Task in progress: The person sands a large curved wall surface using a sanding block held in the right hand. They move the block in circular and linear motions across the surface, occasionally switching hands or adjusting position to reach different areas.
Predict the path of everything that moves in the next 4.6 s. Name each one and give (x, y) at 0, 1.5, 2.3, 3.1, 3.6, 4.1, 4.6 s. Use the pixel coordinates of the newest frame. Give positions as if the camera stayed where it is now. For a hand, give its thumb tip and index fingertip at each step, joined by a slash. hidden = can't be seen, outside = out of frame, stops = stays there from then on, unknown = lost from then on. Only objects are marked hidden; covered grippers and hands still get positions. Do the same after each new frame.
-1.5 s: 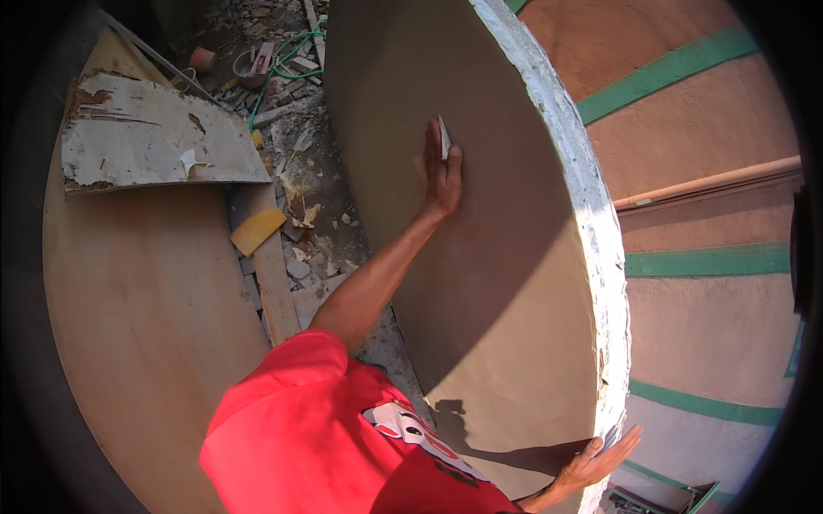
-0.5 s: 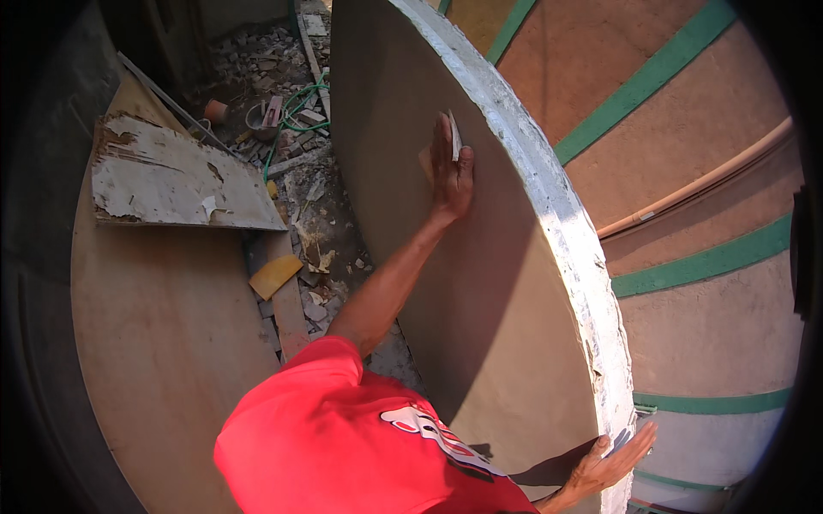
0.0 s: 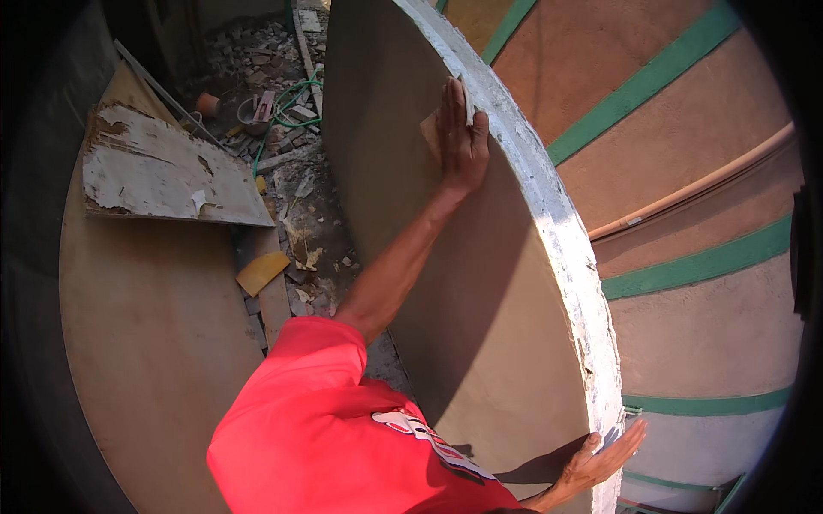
folded brown paper sanding pad: (446, 118) (468, 318) (442, 303) (418, 259) (455, 309) (425, 340) (427, 325)
left hand: (481, 132)/(452, 100) (487, 311)/(464, 282) (464, 299)/(442, 272) (437, 257)/(419, 238) (459, 300)/(440, 278) (422, 323)/(415, 318) (443, 325)/(429, 313)
right hand: (599, 433)/(642, 422) (634, 482)/(672, 441) outside/(668, 490) (632, 508)/(663, 478) (641, 494)/(666, 469) outside/(567, 483) (464, 465)/(461, 463)

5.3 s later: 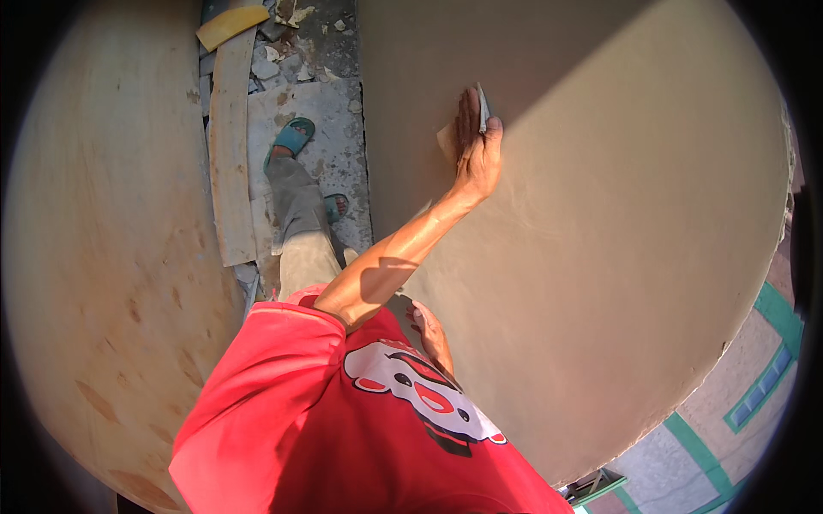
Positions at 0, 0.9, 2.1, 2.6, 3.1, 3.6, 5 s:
folded brown paper sanding pad: (464, 123) (457, 208) (481, 208) (497, 266) (467, 162) (657, 216) (673, 304)
left hand: (521, 158)/(491, 113) (492, 219)/(473, 179) (519, 237)/(498, 183) (523, 299)/(512, 239) (498, 159)/(471, 125) (679, 288)/(705, 182) (652, 358)/(706, 271)

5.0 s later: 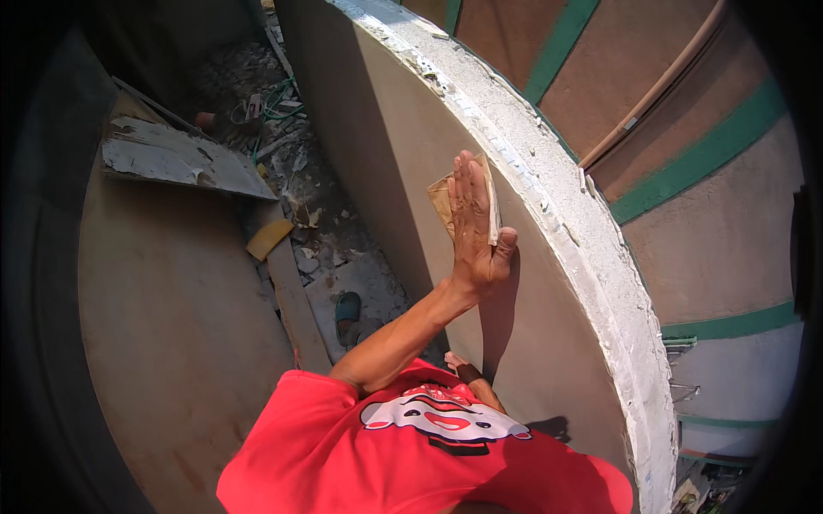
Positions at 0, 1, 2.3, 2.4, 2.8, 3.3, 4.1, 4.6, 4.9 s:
folded brown paper sanding pad: (464, 198) (392, 159) (298, 193) (298, 191) (299, 168) (303, 164) (376, 246) (414, 241) (443, 290)
left hand: (518, 236)/(476, 163) (400, 153)/(393, 147) (275, 171)/(296, 175) (275, 170)/(296, 174) (278, 154)/(294, 159) (291, 156)/(300, 165) (319, 163)/(318, 169) (315, 161)/(315, 163) (317, 178)/(314, 177)
right hand: (448, 348)/(445, 349) (435, 334)/(430, 329) (322, 204)/(307, 210) (321, 201)/(308, 206) (319, 179)/(315, 177) (316, 162)/(315, 163) (376, 236)/(381, 254) (418, 235)/(419, 253) (441, 278)/(445, 294)

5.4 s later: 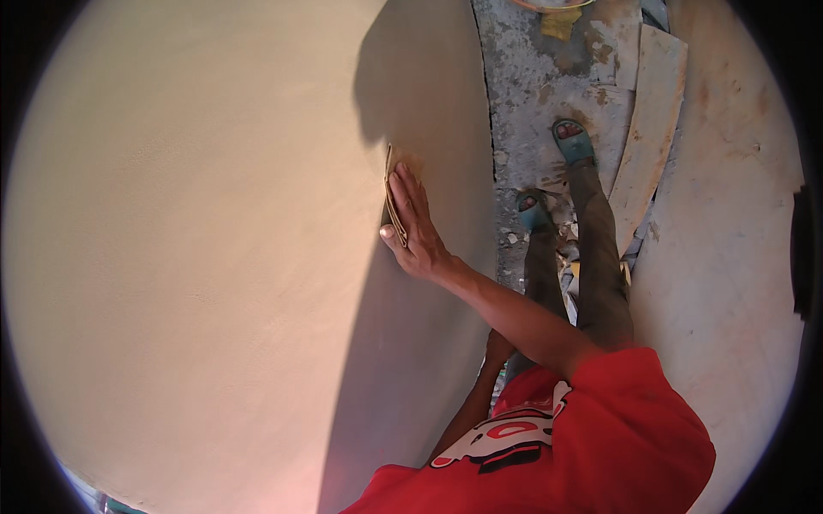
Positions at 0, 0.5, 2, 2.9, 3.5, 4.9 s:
folded brown paper sanding pad: (403, 190) (427, 109) (314, 99) (278, 141) (142, 281) (42, 231)
left hand: (517, 328)/(509, 317) (513, 332)/(507, 319) (508, 303)/(504, 298) (489, 317)/(488, 310) (480, 316)/(482, 309) (476, 311)/(476, 300)
right hand: (387, 213)/(398, 161) (397, 146)/(412, 106) (314, 152)/(319, 89) (263, 190)/(258, 113) (174, 311)/(126, 243) (74, 282)/(32, 199)

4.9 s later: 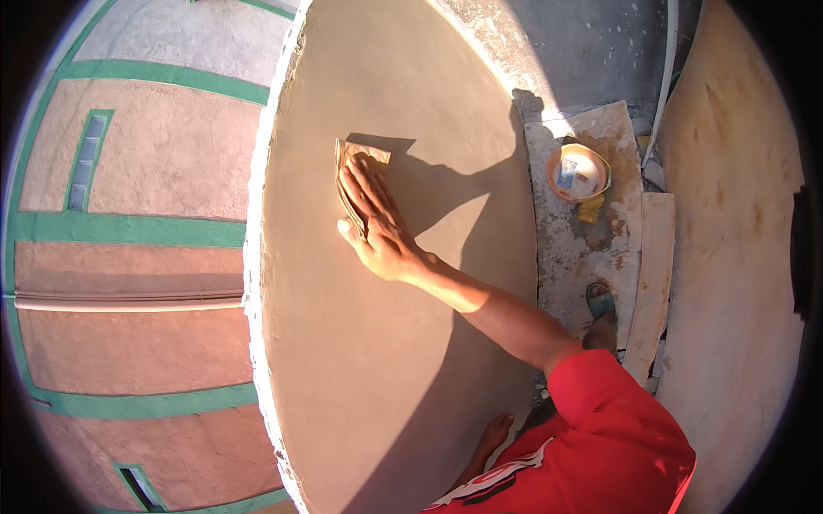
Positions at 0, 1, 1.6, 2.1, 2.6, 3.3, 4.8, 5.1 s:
folded brown paper sanding pad: (360, 179) (506, 315) (528, 275) (519, 286) (517, 309) (532, 237) (517, 294) (516, 274)
left hand: (513, 411)/(512, 410) (530, 431)/(527, 426) (571, 381)/(554, 370) (563, 391)/(551, 373) (566, 382)/(558, 362) stops
right hand: (357, 212)/(363, 163) (500, 301)/(507, 300) (519, 276)/(523, 278) (514, 287)/(518, 283) (513, 303)/(517, 302) (526, 241)/(528, 240) (512, 288)/(516, 287) (511, 275)/(514, 273)

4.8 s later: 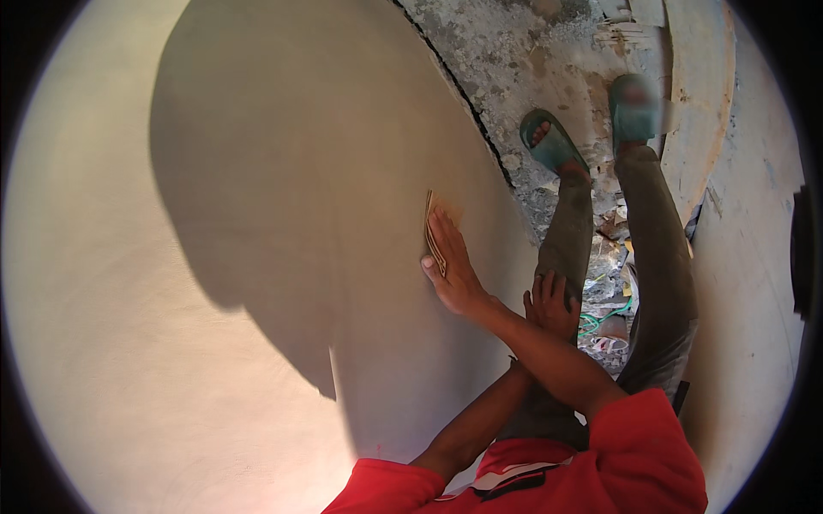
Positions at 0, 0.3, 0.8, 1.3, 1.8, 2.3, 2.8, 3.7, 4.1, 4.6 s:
folded brown paper sanding pad: (441, 229) (416, 202) (424, 203) (431, 139) (414, 199) (447, 156) (445, 163) (392, 174) (350, 233) (377, 294)
right hand: (423, 239)/(433, 201) (404, 232)/(413, 187) (410, 221)/(419, 177) (410, 175)/(421, 138) (403, 222)/(408, 175) (436, 160)/(445, 138) (427, 189)/(436, 154) (374, 234)/(378, 174) (349, 300)/(340, 234) (377, 334)/(368, 277)

